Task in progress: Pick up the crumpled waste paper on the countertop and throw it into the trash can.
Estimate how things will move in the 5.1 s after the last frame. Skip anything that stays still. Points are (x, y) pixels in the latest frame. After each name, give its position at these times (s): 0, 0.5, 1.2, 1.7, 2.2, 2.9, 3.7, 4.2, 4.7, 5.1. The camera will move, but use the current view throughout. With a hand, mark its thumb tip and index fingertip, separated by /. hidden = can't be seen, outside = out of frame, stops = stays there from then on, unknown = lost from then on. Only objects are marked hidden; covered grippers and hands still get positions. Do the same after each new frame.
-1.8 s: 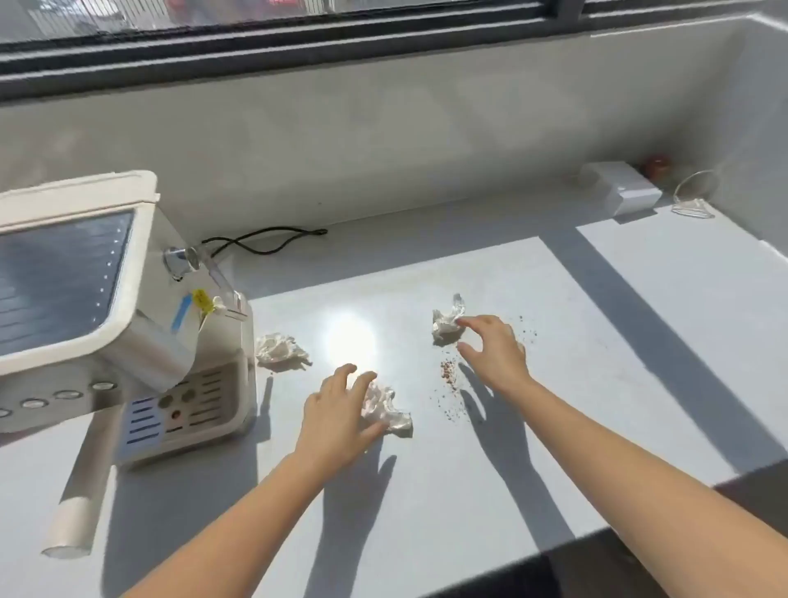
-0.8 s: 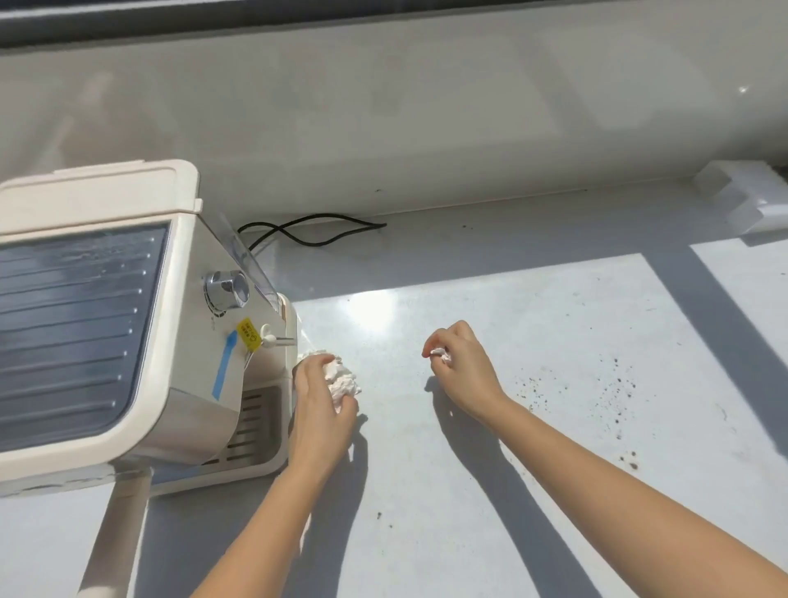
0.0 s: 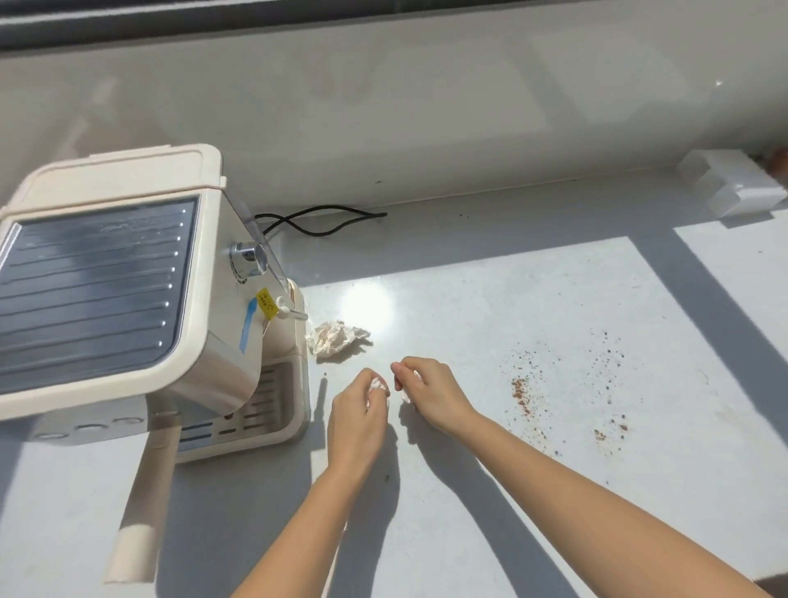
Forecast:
crumpled white paper ball: (378, 386) hidden hidden outside hidden hidden hidden hidden hidden hidden
crumpled white paper ball: (446, 417) (523, 532) outside (580, 587) hidden hidden hidden hidden hidden hidden
crumpled white paper ball: (336, 339) (336, 339) (336, 339) (336, 339) (336, 339) (336, 339) (336, 339) (370, 350) (455, 382) (659, 531)
left hand: (374, 390)/(390, 399) (550, 543)/outside outside outside outside outside (355, 364)/(329, 329) (369, 353)/(369, 356) (470, 395)/(455, 374) (669, 548)/(668, 552)
right hand: (393, 362)/(399, 391) (562, 504)/(568, 564) outside outside outside outside (405, 363)/(397, 326) (390, 358)/(378, 334) (473, 377)/(482, 383) (688, 529)/(705, 542)

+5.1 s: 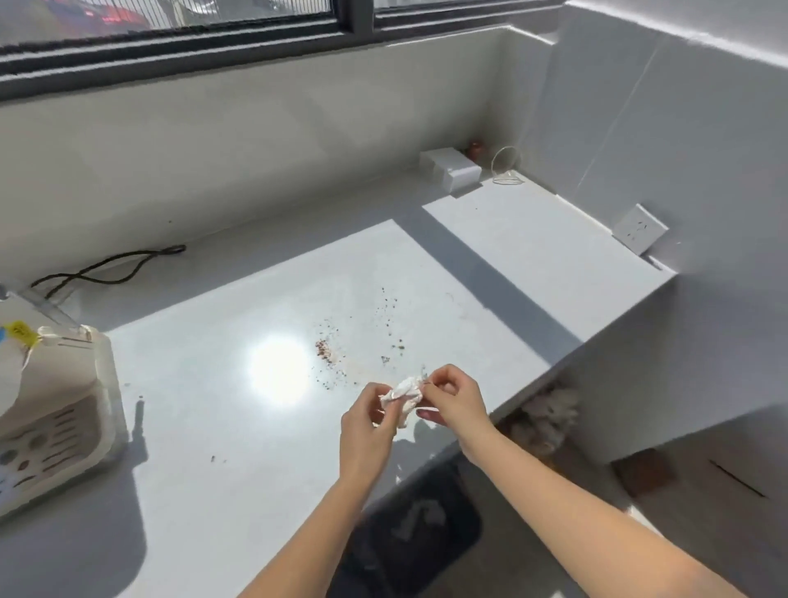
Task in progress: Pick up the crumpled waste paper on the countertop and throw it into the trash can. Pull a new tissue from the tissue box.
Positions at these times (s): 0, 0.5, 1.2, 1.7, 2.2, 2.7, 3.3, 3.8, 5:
crumpled white paper ball: (404, 396) (490, 521) (447, 504) (447, 504) hidden hidden hidden hidden hidden
left hand: (400, 400)/(399, 402) (478, 523)/(479, 520) (423, 551)/(416, 546) (443, 495)/(427, 485) (430, 374)/(403, 314) outside outside outside outside
right hand: (421, 387)/(428, 388) (506, 513)/(509, 513) (458, 537)/(466, 529) (480, 489)/(483, 469) (441, 348)/(453, 297) outside outside outside outside

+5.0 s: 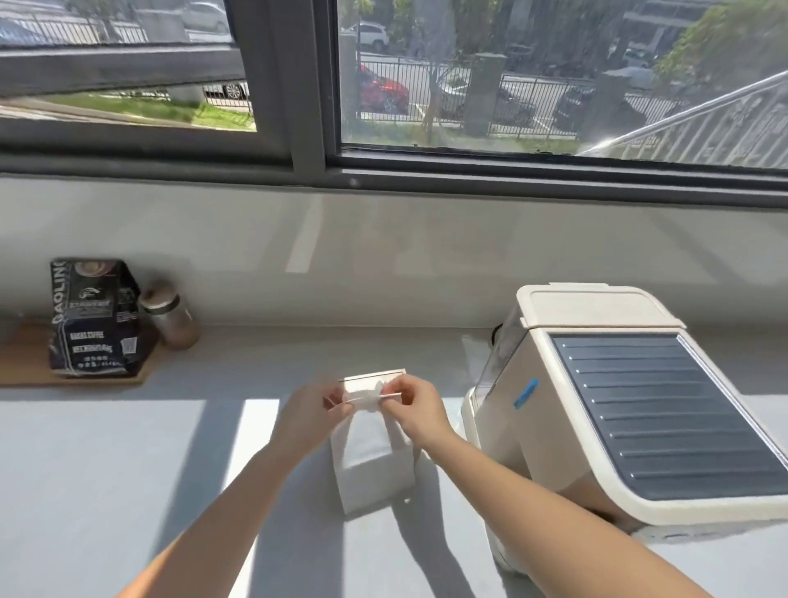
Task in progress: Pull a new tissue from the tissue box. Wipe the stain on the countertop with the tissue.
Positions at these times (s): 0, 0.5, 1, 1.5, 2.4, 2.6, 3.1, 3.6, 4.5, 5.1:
flat white tissue: (372, 446) (389, 378) outside outside outside outside outside outside outside outside
left hand: (352, 405)/(350, 405) (396, 365)/(400, 329) outside outside outside outside (760, 531)/(741, 498) (754, 529)/(734, 493) stops
right hand: (383, 403)/(382, 397) (430, 317)/(432, 317) outside outside outside outside outside outside outside outside

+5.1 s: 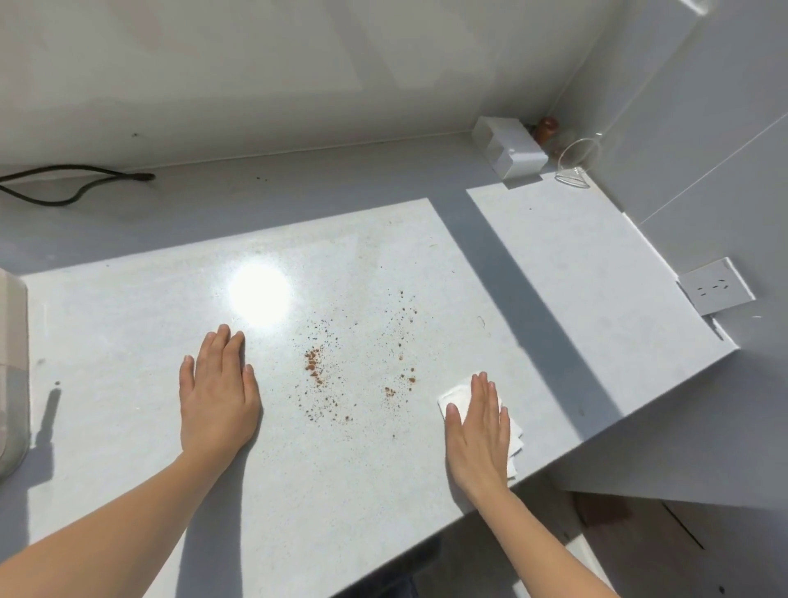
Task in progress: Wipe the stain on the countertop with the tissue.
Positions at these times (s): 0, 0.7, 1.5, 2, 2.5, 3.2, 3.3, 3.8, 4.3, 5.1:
flat white tissue: (478, 423) (520, 374) (491, 360) (429, 285) (396, 404) (433, 410) (449, 407) (443, 306) (320, 301) (302, 390)
right hand: (455, 404)/(477, 373) (508, 357)/(512, 355) (452, 369)/(469, 334) (398, 310)/(402, 271) (368, 467)/(357, 403) (438, 403)/(420, 386) (453, 402)/(436, 382) (408, 308)/(431, 275) (298, 340)/(287, 290) (310, 410)/(275, 383)

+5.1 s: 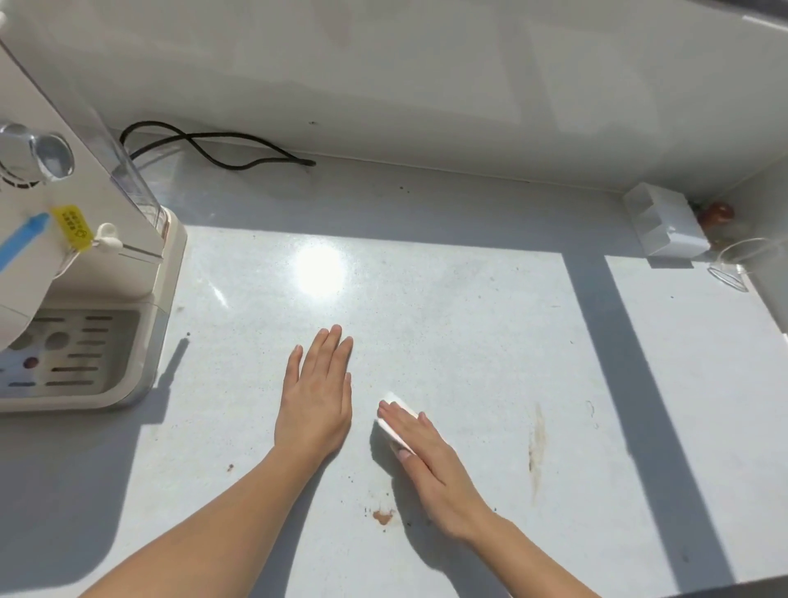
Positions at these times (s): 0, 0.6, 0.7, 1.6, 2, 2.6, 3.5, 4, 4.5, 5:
flat white tissue: (400, 423) (439, 379) (453, 348) (613, 446) (611, 496) (616, 492) (396, 409) (458, 317) (221, 483) (252, 532)
left hand: (342, 373)/(344, 337) (342, 374)/(344, 337) (342, 373)/(343, 337) (341, 375)/(344, 340) (341, 374)/(344, 339) (340, 374)/(343, 339) (333, 368)/(347, 341) (143, 468)/(147, 430) (123, 467)/(124, 419) (167, 527)/(179, 463)
right hand: (402, 446)/(376, 406) (409, 412)/(398, 370) (431, 366)/(418, 332) (591, 440)/(615, 412) (575, 491)/(593, 450) (568, 464)/(607, 443) (348, 447)/(357, 386) (417, 308)/(439, 283) (185, 567)/(160, 498) outside/(201, 574)

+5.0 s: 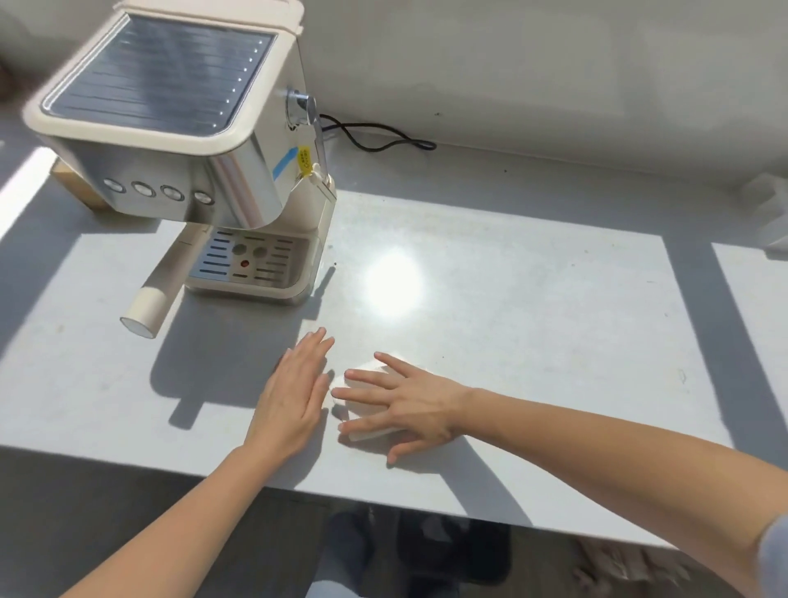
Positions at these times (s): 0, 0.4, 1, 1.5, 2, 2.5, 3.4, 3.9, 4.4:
flat white tissue: (376, 401) (387, 400) (383, 388) (356, 385) (516, 414) (557, 449) (485, 430) (472, 441) (343, 415)
left hand: (329, 371)/(335, 337) (357, 375)/(365, 348) (406, 435)/(431, 408) (384, 392)/(381, 355) (548, 426)/(552, 383) (576, 491)/(604, 461) (509, 447)/(512, 400) (500, 452)/(498, 405) (373, 418)/(358, 378)
right hand: (385, 452)/(340, 419) (400, 410)/(367, 416) (661, 438)/(662, 399) (676, 442)/(663, 405) (679, 444)/(666, 404) (683, 443)/(667, 405) (685, 442)/(670, 406) (687, 443)/(670, 407) (710, 440)/(703, 409)

